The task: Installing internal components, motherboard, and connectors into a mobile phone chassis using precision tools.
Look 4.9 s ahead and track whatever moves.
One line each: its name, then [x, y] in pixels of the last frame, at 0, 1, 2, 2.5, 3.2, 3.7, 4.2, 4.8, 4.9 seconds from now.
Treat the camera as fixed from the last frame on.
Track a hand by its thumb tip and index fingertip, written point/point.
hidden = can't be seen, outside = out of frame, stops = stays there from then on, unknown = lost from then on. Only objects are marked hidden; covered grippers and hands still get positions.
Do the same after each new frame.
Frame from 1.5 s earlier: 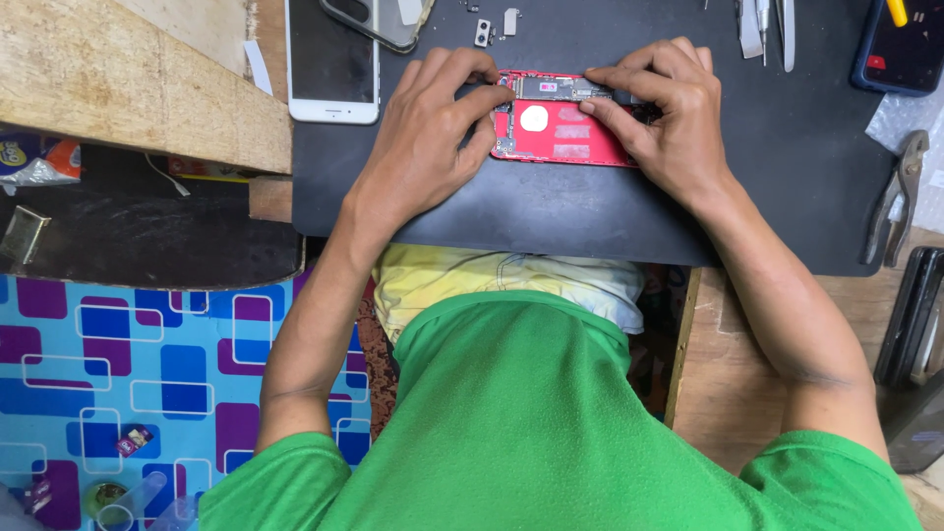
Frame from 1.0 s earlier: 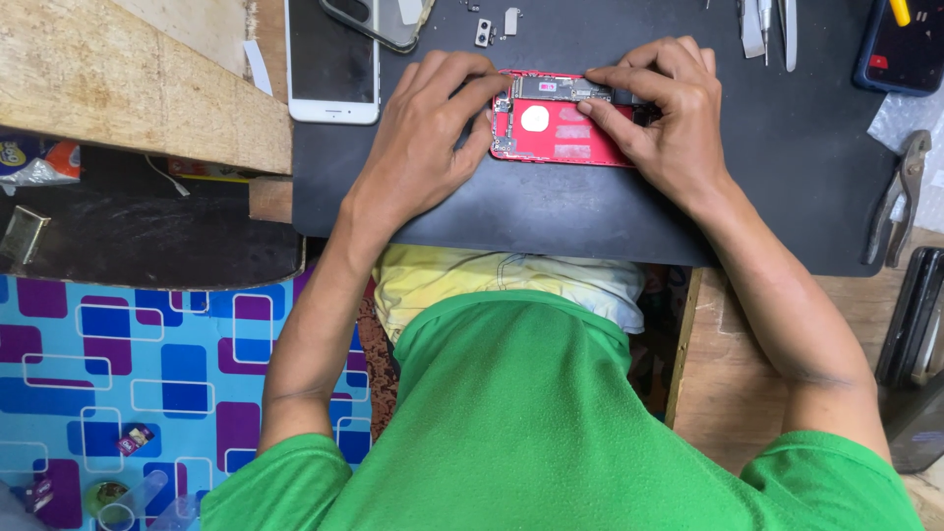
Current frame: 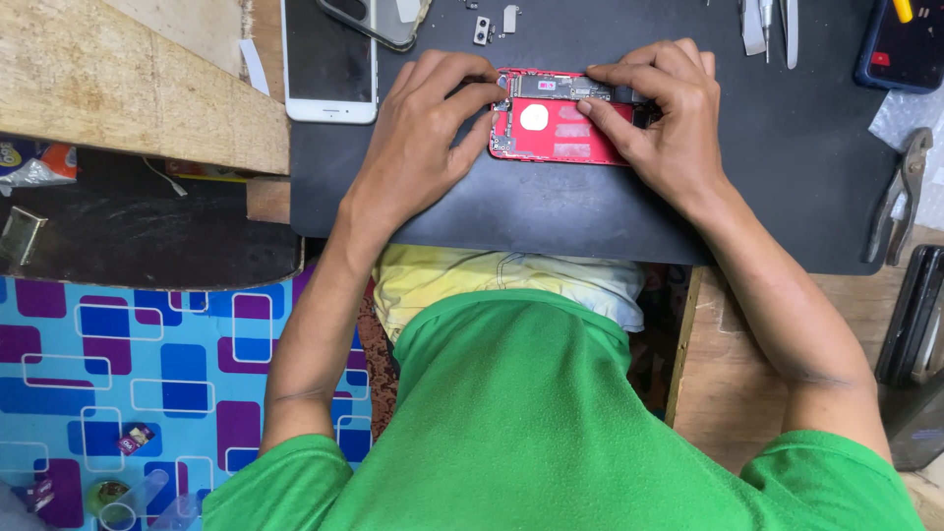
silver precision screwdriver with red cap: [765, 12] [765, 12] [774, 21] [792, 44] [824, 83] [682, 143] [669, 129] [666, 130] [665, 136]
left hand: [495, 112]/[501, 93] [494, 117]/[500, 99] [553, 91]/[560, 68] [552, 89]/[561, 67] [558, 93]/[558, 67] [555, 91]/[557, 68] stops
right hand: [579, 99]/[590, 72] [614, 89]/[628, 60] [793, 14]/[801, 32] unknown

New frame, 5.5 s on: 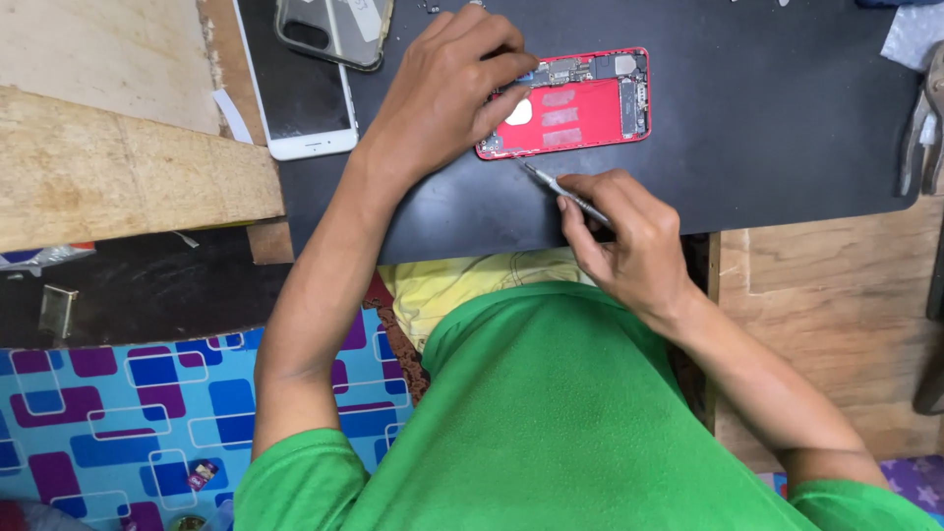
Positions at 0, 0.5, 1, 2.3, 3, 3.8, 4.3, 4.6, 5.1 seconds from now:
silver precision screwdriver with red cap: [578, 202] [561, 209] [550, 204] [551, 200] [600, 196] [649, 75] [621, 77] [616, 81] [612, 82]
left hand: [531, 83]/[528, 63] [529, 82]/[530, 69] [530, 80]/[533, 68] [530, 78]/[530, 68] [520, 76]/[527, 62] [491, 158]/[482, 140] [515, 166]/[486, 142] stops
right hand: [567, 199]/[562, 185] [544, 195]/[544, 187] [536, 185]/[533, 179] [538, 186]/[537, 175] [591, 183]/[594, 164] [631, 81]/[607, 63] [605, 80]/[583, 62] stops

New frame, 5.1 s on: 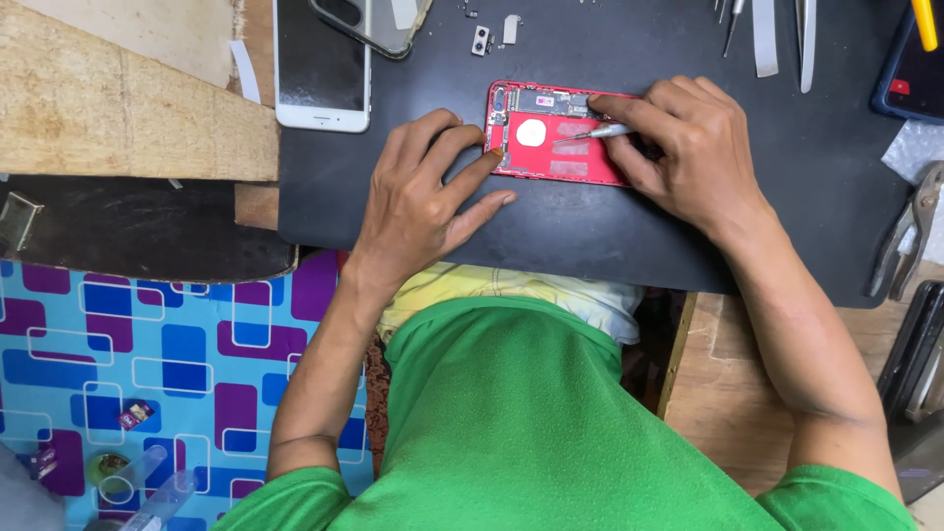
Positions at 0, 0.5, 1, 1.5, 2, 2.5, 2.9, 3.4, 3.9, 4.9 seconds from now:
silver precision screwdriver with red cap: [625, 130] [600, 141] [575, 177] [538, 192] [536, 191] [538, 192] [537, 190] [535, 194] [658, 139] [637, 147]
left hand: [516, 191]/[491, 159] [518, 200]/[493, 152] [517, 198]/[491, 150] [505, 188]/[482, 149] [500, 183]/[480, 155] [500, 184]/[481, 157] [501, 185]/[487, 161] [506, 189]/[485, 158] [514, 190]/[488, 157] [552, 188]/[529, 115]
right hand: [614, 127]/[598, 100] [577, 144]/[570, 108] [557, 175]/[545, 142] [525, 186]/[509, 160] [528, 185]/[509, 158] [530, 183]/[511, 158] [529, 183]/[510, 158] [527, 190]/[508, 157] [644, 142]/[623, 110] [633, 142]/[611, 110]

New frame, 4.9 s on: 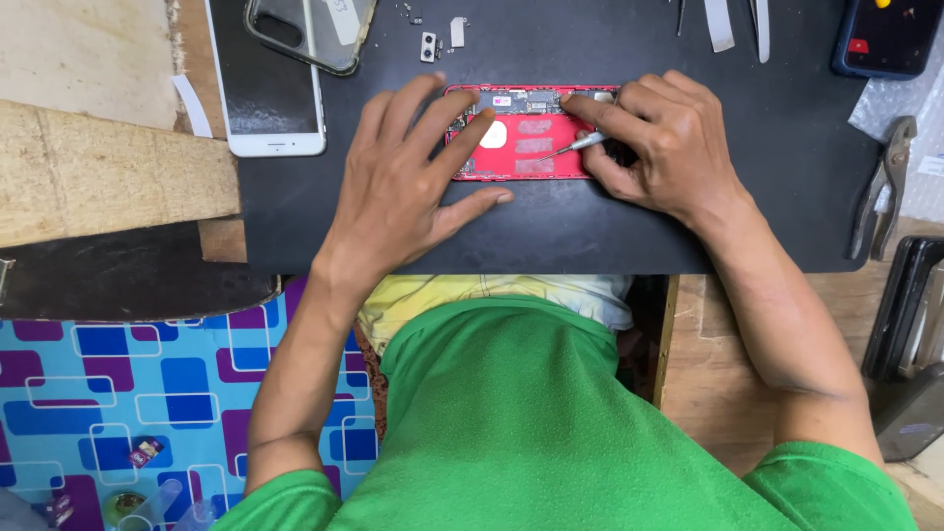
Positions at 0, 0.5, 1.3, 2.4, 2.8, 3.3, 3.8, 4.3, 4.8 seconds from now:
silver precision screwdriver with red cap: [600, 137] [601, 138] [507, 200] [509, 203] [514, 208] [516, 210] [693, 112] [807, 76] [773, 35]
left hand: [516, 191]/[483, 120] [525, 193]/[496, 112] [492, 219]/[494, 114] [456, 157]/[502, 121] [479, 135]/[502, 121] [472, 128]/[502, 117] [477, 127]/[504, 115] stops
right hand: [596, 132]/[569, 103] [597, 133]/[570, 99] [488, 208]/[468, 169] [490, 203]/[464, 169] [483, 207]/[469, 171] [484, 207]/[470, 172] [662, 136]/[680, 73] [796, 80]/[798, 69] [762, 48]/[768, 36]

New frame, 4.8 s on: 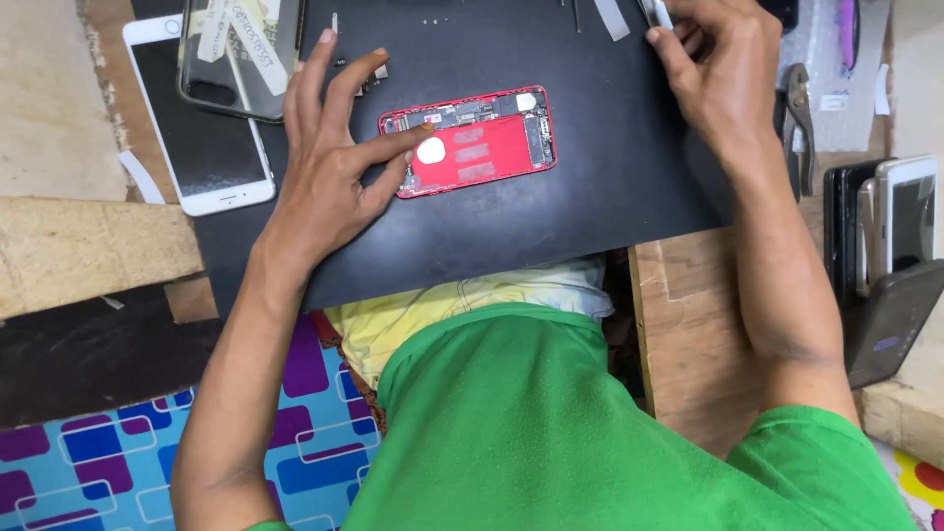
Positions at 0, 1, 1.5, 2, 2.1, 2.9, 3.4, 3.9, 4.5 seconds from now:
silver precision screwdriver with red cap: [662, 18] [640, 13] [629, 10] stops

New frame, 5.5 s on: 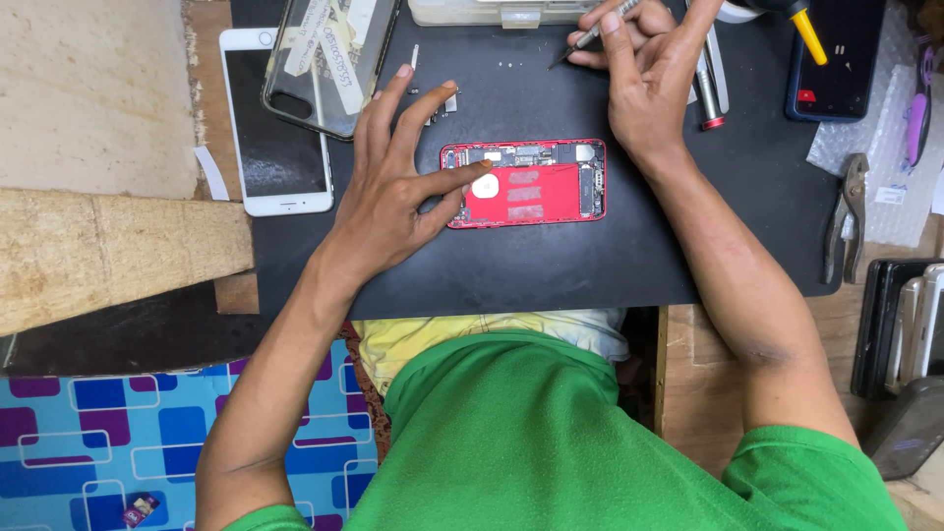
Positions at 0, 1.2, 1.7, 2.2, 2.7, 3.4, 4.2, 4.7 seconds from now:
gray precision screwdriver with green cap: [611, 18] [632, 127] [616, 133] [613, 133] [599, 139] stops
right hand: [610, 11]/outside [604, 141]/[680, 95] [595, 148]/[660, 107] [590, 148]/[653, 107] [582, 155]/[639, 115] [571, 153]/[615, 124] [564, 148]/[618, 121] [566, 145]/[622, 120]

